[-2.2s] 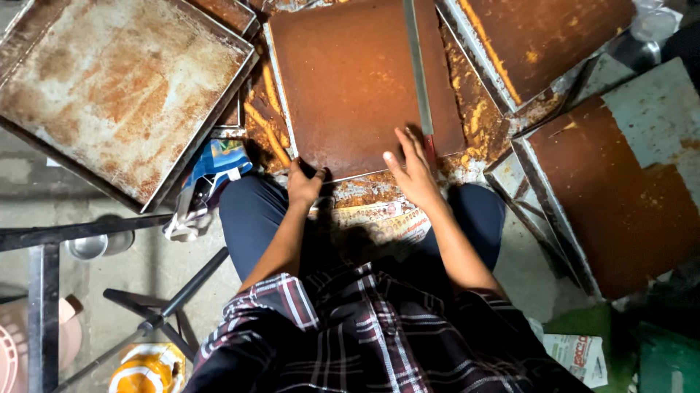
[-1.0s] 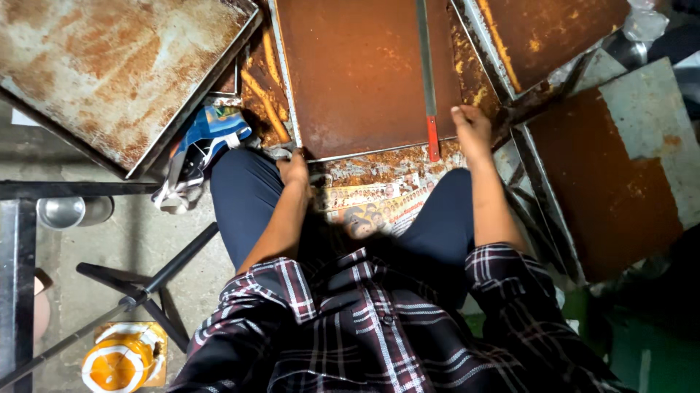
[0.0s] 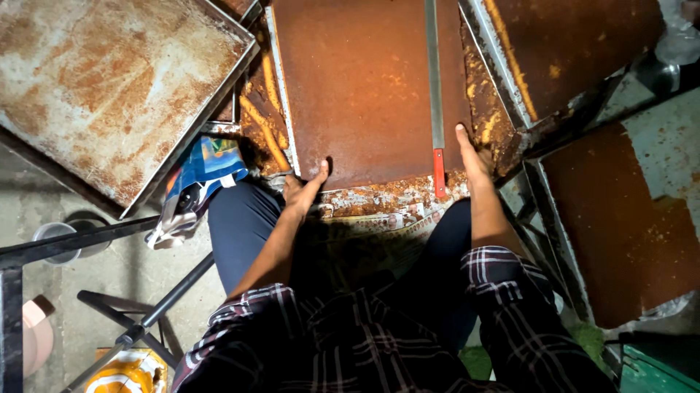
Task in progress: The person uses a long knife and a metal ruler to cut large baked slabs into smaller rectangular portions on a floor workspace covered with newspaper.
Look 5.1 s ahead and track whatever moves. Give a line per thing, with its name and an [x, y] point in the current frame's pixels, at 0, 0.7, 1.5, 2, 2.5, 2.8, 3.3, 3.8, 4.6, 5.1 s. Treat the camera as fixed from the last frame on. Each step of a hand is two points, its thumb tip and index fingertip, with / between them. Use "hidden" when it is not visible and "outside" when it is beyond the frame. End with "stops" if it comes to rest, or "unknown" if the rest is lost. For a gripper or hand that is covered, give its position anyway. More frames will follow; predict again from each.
square brown baked slab on metal sheet: [370, 90] [370, 68] [395, 100] [405, 99] [399, 102] [384, 115] [361, 148] stops
long knife with red handle: [435, 98] [435, 98] [435, 98] [435, 98] [435, 98] [435, 98] [394, 202] [426, 183] [349, 173] [336, 179]
left hand: [329, 166]/[287, 174] [261, 140]/[289, 141] [277, 112]/[299, 125] [343, 8]/[331, 6] unknown
right hand: [458, 128]/[467, 134] [484, 90]/[471, 107] [526, 149]/[497, 141] [442, 187]/[436, 179] [430, 199]/[403, 187] [417, 204]/[386, 202] [395, 210]/[383, 215] [407, 219]/[406, 221] [343, 216]/[352, 201] [335, 217]/[339, 190]

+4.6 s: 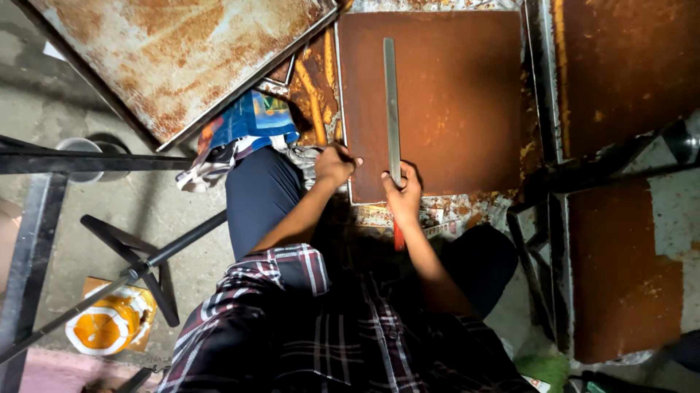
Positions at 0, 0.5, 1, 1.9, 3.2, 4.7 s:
long knife with red handle: [394, 142] [384, 144] [360, 108] [352, 100] [347, 123] [340, 142]
left hand: [361, 162]/[345, 158] [357, 158]/[339, 138] [358, 149]/[348, 104] [351, 148]/[350, 92] [355, 152]/[351, 101] [353, 157]/[344, 112]
right hand: [384, 175]/[394, 165] [382, 171]/[393, 147] [362, 134]/[369, 107] [355, 137]/[365, 105] [355, 154]/[365, 123] [354, 164]/[359, 135]

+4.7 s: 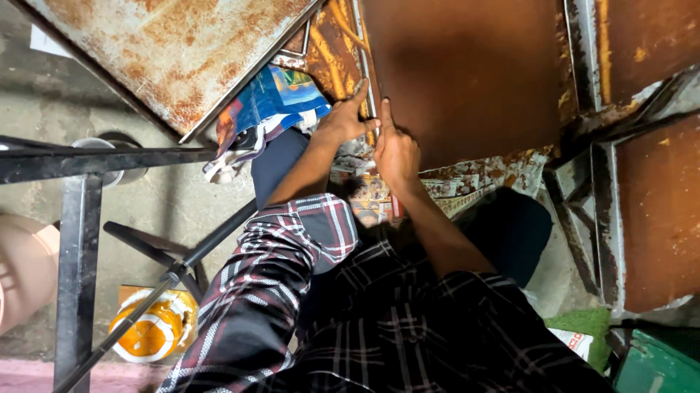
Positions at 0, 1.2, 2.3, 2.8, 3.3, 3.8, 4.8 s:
long knife with red handle: [381, 107] [384, 139] [389, 148] [386, 143] [383, 153] [381, 156] [373, 154]
left hand: [377, 126]/[364, 76] [377, 127]/[368, 77] [375, 116]/[364, 74] [375, 110]/[361, 74] [374, 112]/[362, 76] [371, 113]/[359, 78] [366, 116]/[354, 83]
right hand: [382, 133]/[387, 100] [385, 168]/[393, 136] [387, 183]/[396, 156] [385, 171]/[393, 171] [382, 187]/[392, 181] [380, 187]/[389, 184] [372, 195]/[385, 184]

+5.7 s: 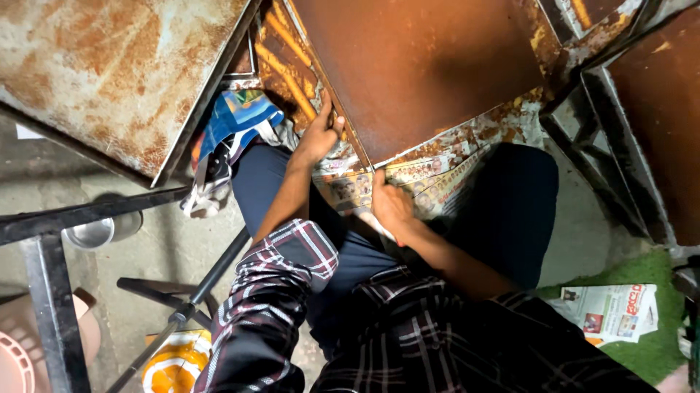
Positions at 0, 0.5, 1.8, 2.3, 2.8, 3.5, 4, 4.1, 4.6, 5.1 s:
square brown baked slab on metal sheet: [413, 46] [413, 46] outside [429, 22] [439, 37] stops
long knife with red handle: [363, 153] [360, 155] [501, 34] [497, 31] [543, 61] [546, 37] [531, 23] [528, 22] [565, 40] [565, 40]
long golden crust strip: [337, 115] [334, 120] [315, 84] stops
left hand: [343, 118]/[325, 90] [342, 119]/[323, 93] [394, 51]/[359, 30] [393, 57]/[359, 34] [394, 96]/[364, 71] [354, 137]/[320, 77] [359, 136]/[322, 81] [360, 140]/[323, 83] [368, 143]/[325, 85] [367, 138]/[328, 85]
right hand: [380, 194]/[385, 185] [380, 194]/[384, 188] [501, 63]/[507, 62] [506, 64]/[513, 73] [549, 114]/[546, 124] [573, 80]/[577, 85] [549, 28]/[550, 19] [537, 9]/[541, 0] [493, 10]/outside [477, 20]/outside

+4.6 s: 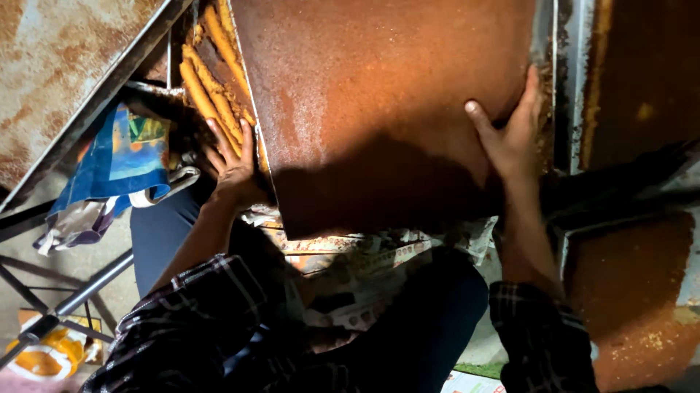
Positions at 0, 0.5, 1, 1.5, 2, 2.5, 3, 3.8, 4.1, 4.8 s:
square brown baked slab on metal sheet: [385, 93] [385, 93] [385, 93] [385, 93] [385, 93] [385, 93] [385, 93] [385, 93] [385, 93] [392, 113]
left hand: [280, 202]/[240, 119] [284, 193]/[248, 114] [288, 197]/[253, 122] [290, 206]/[257, 148] [288, 206]/[258, 144] [280, 207]/[247, 131] [258, 212]/[240, 193] [210, 315]/[224, 303] [201, 297]/[212, 283] [286, 258]/[322, 252]
right hand: [470, 105]/[531, 62] [446, 109]/[485, 70] [447, 132]/[486, 97] [456, 149]/[492, 114] [454, 142]/[490, 107] [437, 127]/[469, 88] [446, 293]/[469, 245] outside [528, 389]/[563, 342] [517, 221]/[521, 208]

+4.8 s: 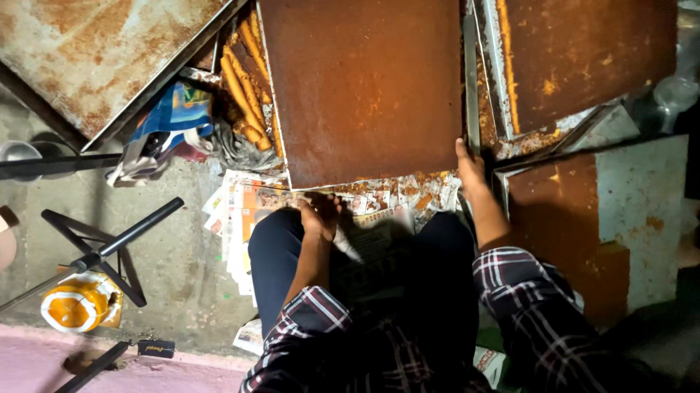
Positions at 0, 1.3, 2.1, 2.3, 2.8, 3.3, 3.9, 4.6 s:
square brown baked slab on metal sheet: [365, 82] [348, 88] [361, 96] [372, 114] [369, 60] [359, 81] [362, 61] [362, 61]
long knife with red handle: [472, 109] [472, 109] [472, 109] [472, 109] [472, 109] [457, 106] [452, 111] [278, 57]
left hand: [294, 195]/[322, 189] [325, 176]/[346, 162] [281, 139]/[299, 124] [267, 113]/[295, 109] [261, 23]/[281, 39] [297, 114]/[281, 112] [291, 148]/[287, 144] [275, 142]/[273, 129]
right hand: [458, 139]/[462, 141] [455, 120]/[456, 132] [468, 75]/[446, 79] [473, 128]/[447, 122] [415, 148]/[398, 148] [448, 159]/[467, 136] [437, 158]/[452, 149] [272, 89]/[276, 56]

